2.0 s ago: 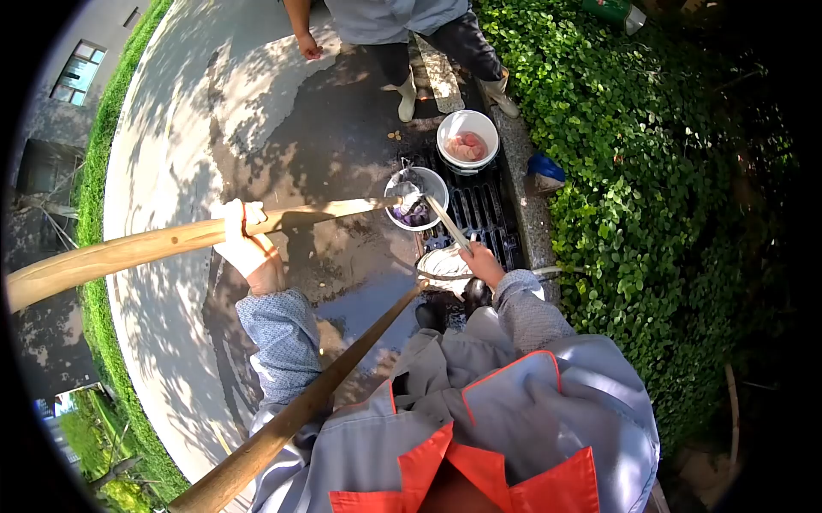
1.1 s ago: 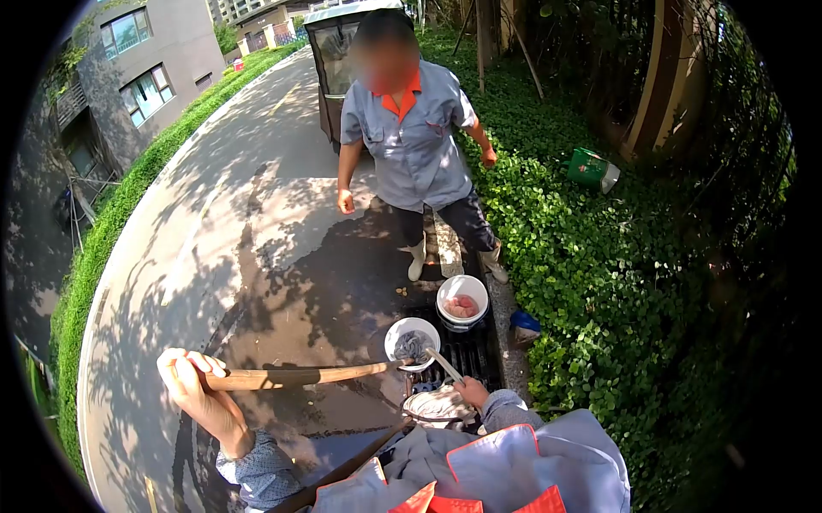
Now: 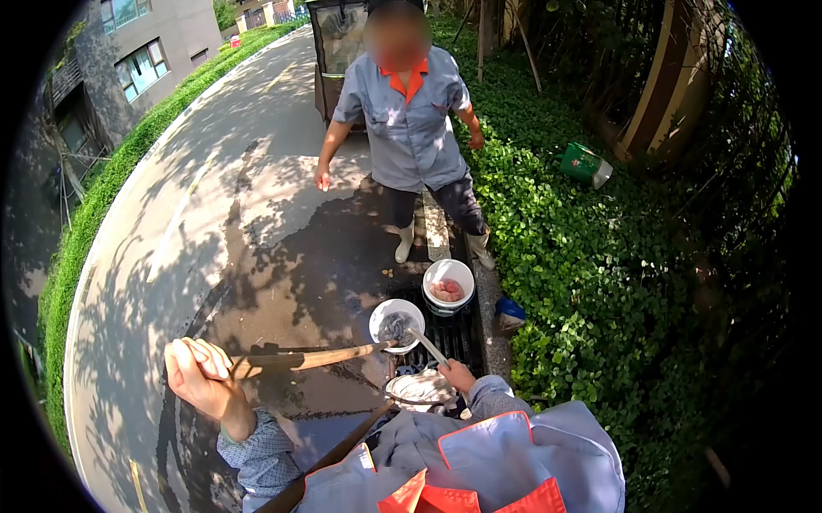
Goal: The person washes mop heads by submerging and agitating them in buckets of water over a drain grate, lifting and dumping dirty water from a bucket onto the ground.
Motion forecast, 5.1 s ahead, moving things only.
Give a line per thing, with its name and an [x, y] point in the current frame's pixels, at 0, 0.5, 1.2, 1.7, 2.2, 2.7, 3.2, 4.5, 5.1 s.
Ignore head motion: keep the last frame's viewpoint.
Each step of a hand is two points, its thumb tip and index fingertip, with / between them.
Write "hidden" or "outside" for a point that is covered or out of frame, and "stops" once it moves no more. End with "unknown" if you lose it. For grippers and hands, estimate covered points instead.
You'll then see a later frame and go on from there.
wooden-handled mop with purple cap and gray strings: [312, 359] [311, 362] [308, 361] [306, 358] [349, 312] [319, 314] [352, 297] [318, 333] [297, 260]
translucent white water hose: [437, 354] [436, 351] [434, 351] [435, 351] [445, 346] [444, 342] [446, 345] [439, 342] [419, 349]
left hand: [176, 343]/[198, 363] [176, 351]/[200, 371] [174, 352]/[200, 374] [230, 340]/[231, 344] [195, 257]/[201, 290] [284, 293]/[285, 302] [201, 243]/[189, 261] [287, 326]/[290, 336] [274, 224]/[271, 237]
right hand: [439, 366]/[446, 366] [439, 366]/[447, 366] [438, 366]/[446, 368] [439, 365]/[447, 369] [448, 358]/[455, 360] [445, 354]/[452, 357] [448, 357]/[454, 359] [442, 354]/[449, 356] [422, 364]/[431, 364]

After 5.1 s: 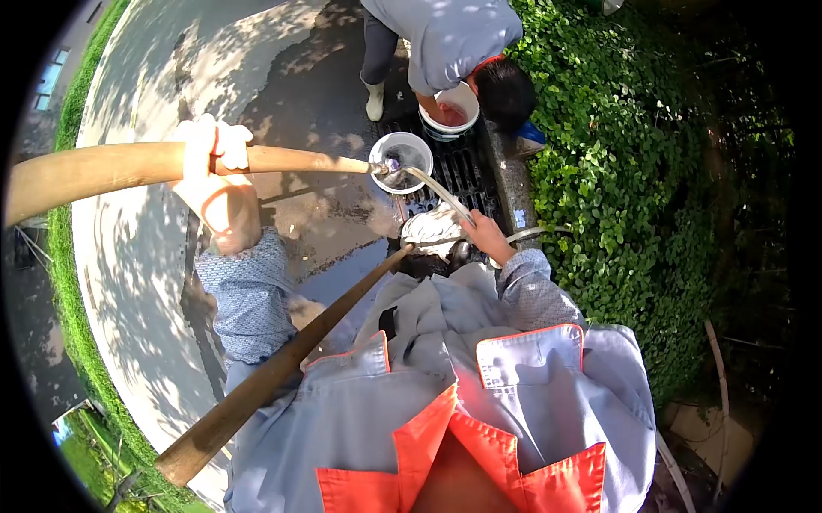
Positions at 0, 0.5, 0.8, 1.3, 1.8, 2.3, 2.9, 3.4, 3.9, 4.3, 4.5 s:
wooden-handled mop with purple cap and gray strings: [270, 159] [312, 135] [303, 137] [337, 116] [372, 109] [306, 137] [372, 111] [321, 127] [371, 120] [378, 114] [330, 120]
translucent white water hose: [453, 203] [460, 195] [467, 192] [470, 199] [474, 189] [471, 196] stops
left hand: [204, 120]/[207, 145] [101, 132]/[102, 170] [302, 113]/[297, 128] [263, 45]/[257, 78] [183, 11]/[171, 59] [310, 111]/[309, 125] unknown
right hand: [462, 222]/[470, 218] [466, 211]/[474, 209] [472, 209]/[480, 208] [475, 216]/[483, 216] stops

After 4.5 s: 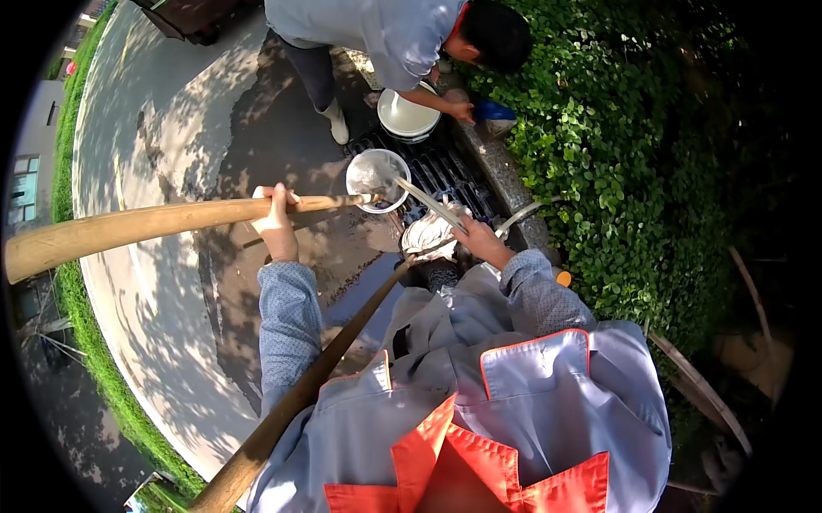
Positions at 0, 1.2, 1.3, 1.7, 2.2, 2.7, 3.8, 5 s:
wooden-handled mop with purple cap and gray strings: [263, 208] [264, 206] [266, 209] [253, 224] [253, 236] [252, 239] [253, 242] [274, 213]
translucent white water hose: [444, 213] [442, 213] [442, 214] [441, 215] [437, 218] [436, 221] [437, 229] [522, 243]
left hand: [281, 187]/[282, 198] [257, 176]/[261, 192] [278, 180]/[279, 191] [279, 189]/[279, 199] [278, 200]/[280, 209] [278, 202]/[281, 210] [283, 208]/[284, 216] unknown
right hand: [454, 229]/[462, 224] [450, 229]/[459, 228] [450, 229]/[459, 228] [450, 231]/[460, 230] [447, 234]/[456, 232] [446, 237]/[456, 235] [447, 245]/[456, 241] [532, 268]/[537, 267]

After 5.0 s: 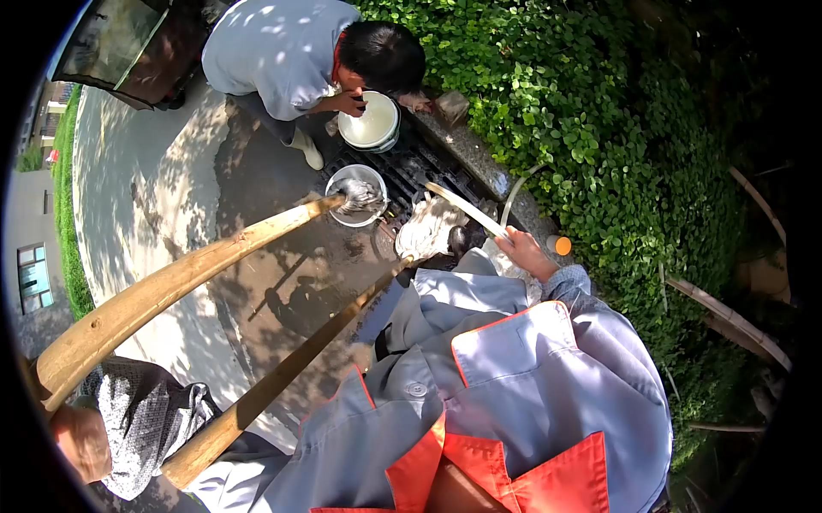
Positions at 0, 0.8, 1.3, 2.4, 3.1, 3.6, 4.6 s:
wooden-handled mop with purple cap and gray strings: [238, 246] [369, 89] [345, 107] [509, 111] stops
wooden-handled mop with white strings: [315, 346] [315, 346] [315, 346] [383, 311] [301, 286] [229, 247] [269, 287]
translucent white water hose: [482, 218] [517, 208] [509, 206] [504, 181] [490, 207] [488, 219] [419, 142]
right hand: [497, 240]/[506, 238] [526, 228]/[534, 230] [516, 226]/[526, 228] [515, 202]/[521, 206] [508, 230]/[515, 226] [505, 240]/[513, 235] [425, 154]/[432, 150]

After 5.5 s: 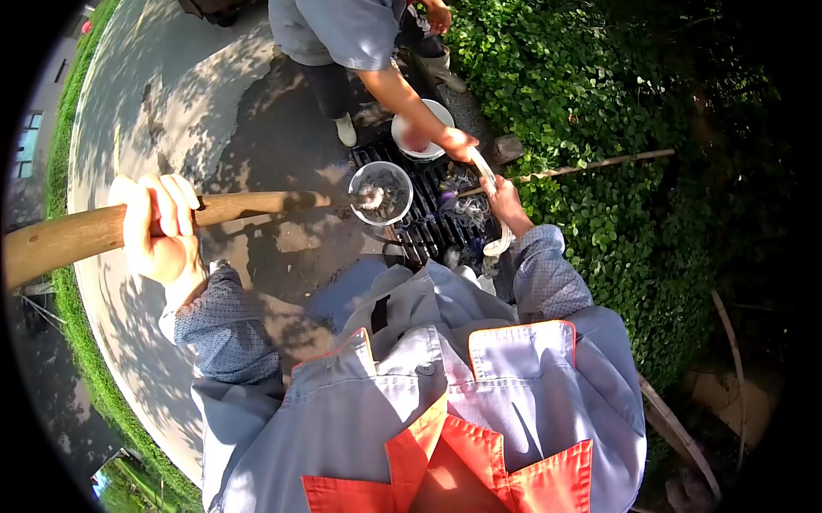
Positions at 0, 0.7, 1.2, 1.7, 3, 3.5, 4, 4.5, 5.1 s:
wooden-handled mop with white strings: [250, 204] [460, 206] [476, 316] [489, 330] [460, 387] [444, 335] [433, 373] [445, 333] [434, 357]
translucent white water hose: [483, 167] [523, 143] stops
left hand: [136, 186]/[147, 212] [462, 222]/[460, 199] [464, 265]/[457, 273] [477, 296]/[474, 302] [458, 343]/[452, 352] [426, 265]/[423, 271] [454, 382]/[446, 385] [433, 284]/[429, 290] [438, 336]/[432, 341]
right hand: [481, 179]/[487, 181] [696, 226]/[670, 182] outside/[664, 512] [619, 477]/[624, 478] [502, 504]/[509, 501] [487, 460]/[494, 457] outside [503, 476]/[508, 474] [490, 499]/[493, 500]

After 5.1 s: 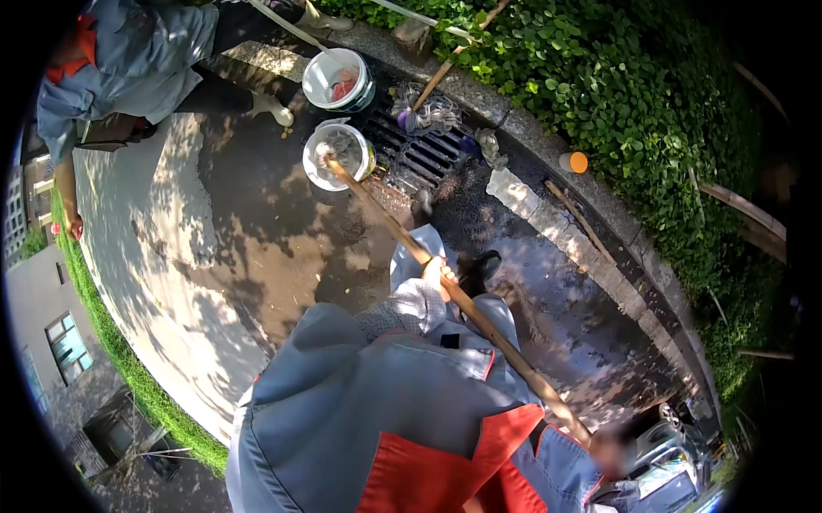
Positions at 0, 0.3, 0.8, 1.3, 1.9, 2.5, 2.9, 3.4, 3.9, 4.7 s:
wooden-handled mop with white strings: [447, 282] [450, 297] [429, 232] [437, 277] [464, 272] [401, 235] [456, 274] [465, 310] [439, 239] [483, 317]
left hand: [444, 256]/[439, 265] [479, 297]/[475, 307] [408, 194]/[407, 202] [435, 251]/[431, 262] [461, 241]/[465, 244] [351, 244]/[359, 244] [368, 193]/[385, 191] [479, 293]/[470, 304] [407, 188]/[408, 195] [507, 314]/[500, 322]
right hand: [606, 434]/[611, 433] [615, 448]/[625, 440] [590, 389]/[591, 390] [599, 435]/[604, 433] [648, 420]/[664, 404] [690, 338]/[692, 305] [678, 472]/[691, 449] [616, 462]/[623, 456] [601, 415]/[612, 398] [625, 444]/[627, 445]

